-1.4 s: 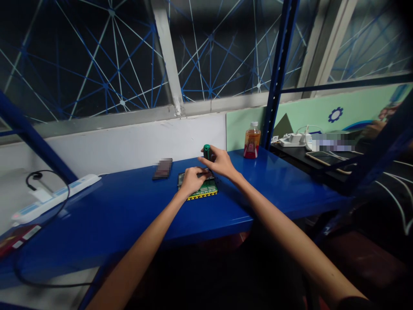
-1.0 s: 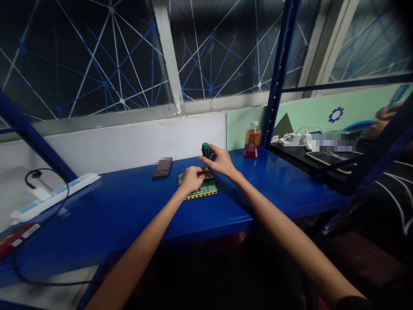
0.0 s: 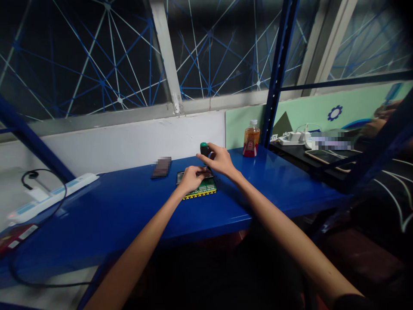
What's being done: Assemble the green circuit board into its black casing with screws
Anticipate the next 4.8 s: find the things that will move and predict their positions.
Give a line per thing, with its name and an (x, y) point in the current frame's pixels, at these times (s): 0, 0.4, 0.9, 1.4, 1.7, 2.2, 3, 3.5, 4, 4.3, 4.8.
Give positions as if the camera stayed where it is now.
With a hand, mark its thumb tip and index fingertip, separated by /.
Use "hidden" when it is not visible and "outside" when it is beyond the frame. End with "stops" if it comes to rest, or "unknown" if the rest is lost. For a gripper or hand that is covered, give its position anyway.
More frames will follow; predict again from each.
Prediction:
green and black screwdriver: (205, 154) (205, 154) (205, 155) (206, 155) (204, 155) (204, 154) (229, 148) (226, 150) (226, 152) (221, 152) (220, 150)
left hand: (208, 174)/(211, 174) (208, 173)/(210, 173) (210, 174)/(213, 174) (209, 174)/(211, 174) (207, 174)/(212, 174) (208, 174)/(212, 176) (210, 175)/(214, 174) (211, 175)/(214, 175) (212, 177)/(215, 176) (214, 180)/(215, 179) (213, 177)/(213, 177)
right hand: (198, 155)/(205, 156) (198, 155)/(205, 156) (198, 156)/(203, 155) (197, 157)/(202, 153) (197, 158)/(202, 154) (198, 156)/(203, 157) (224, 147)/(228, 147) (222, 148)/(225, 149) (221, 146)/(225, 150) (216, 144)/(220, 149) (216, 141)/(220, 148)

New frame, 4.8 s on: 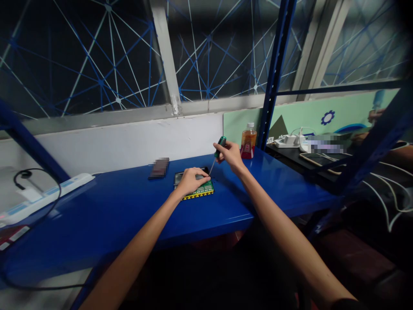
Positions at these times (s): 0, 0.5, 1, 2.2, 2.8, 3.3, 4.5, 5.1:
green and black screwdriver: (218, 152) (217, 150) (214, 150) (179, 161) stops
left hand: (210, 178)/(210, 179) (210, 177)/(210, 178) (206, 175)/(207, 176) (185, 179)/(185, 179) stops
right hand: (214, 143)/(218, 150) (214, 143)/(218, 149) (211, 145)/(215, 149) (172, 161)/(184, 163) (171, 163)/(182, 164) (173, 164)/(175, 154) stops

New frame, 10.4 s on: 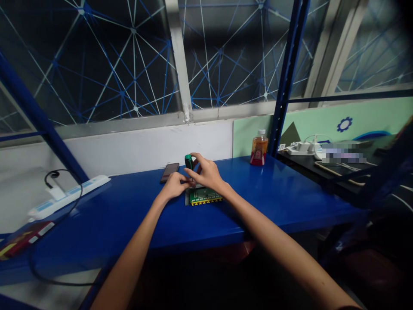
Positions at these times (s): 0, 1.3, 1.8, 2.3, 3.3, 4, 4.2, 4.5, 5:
green and black screwdriver: (189, 166) (191, 165) (188, 165) (190, 166) (231, 175) hidden hidden hidden hidden
left hand: (193, 184)/(195, 185) (193, 184)/(197, 184) (191, 183)/(194, 185) (192, 183)/(192, 187) (187, 179)/(186, 179) (187, 190)/(186, 189) stops
right hand: (187, 170)/(189, 156) (191, 169)/(187, 152) (189, 172)/(186, 153) (190, 172)/(189, 152) (226, 176)/(227, 167) (223, 185)/(229, 184) (227, 181)/(231, 183) (229, 179)/(231, 180) (247, 178)/(244, 172)

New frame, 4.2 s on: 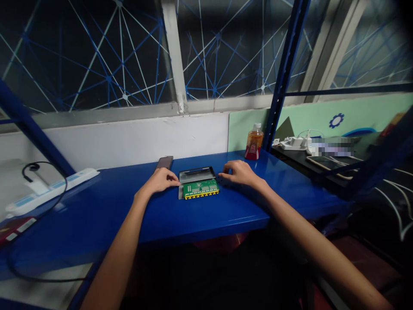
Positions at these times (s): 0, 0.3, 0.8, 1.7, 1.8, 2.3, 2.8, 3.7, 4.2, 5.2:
green circuit board on black base plate: (200, 189) (200, 189) (200, 189) (200, 189) (200, 189) (200, 185) (197, 181) stops
left hand: (180, 184)/(179, 184) (181, 184)/(180, 184) (181, 185)/(179, 185) (181, 186)/(179, 186) (180, 185)/(179, 187) (180, 185)/(178, 191) (178, 179)/(180, 182) (181, 176)/(179, 182) (181, 179)/(177, 186) (187, 194)/(189, 176)
right hand: (220, 175)/(224, 176) (222, 172)/(224, 174) (240, 172)/(238, 166) (228, 168)/(228, 167) (220, 176)/(222, 175) (215, 186)/(215, 182) (212, 172)/(211, 174) (211, 170)/(217, 178) (209, 174)/(214, 175) (210, 193)/(207, 176)

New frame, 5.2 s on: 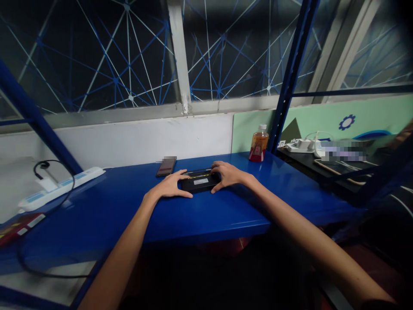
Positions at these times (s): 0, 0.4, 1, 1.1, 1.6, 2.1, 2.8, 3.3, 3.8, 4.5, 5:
right hand: (213, 194)/(211, 177) (218, 192)/(215, 175) (217, 189)/(216, 173) (217, 188)/(216, 173) (216, 185)/(216, 174) (215, 185)/(215, 175) (218, 189)/(212, 166) (215, 191)/(213, 175) stops

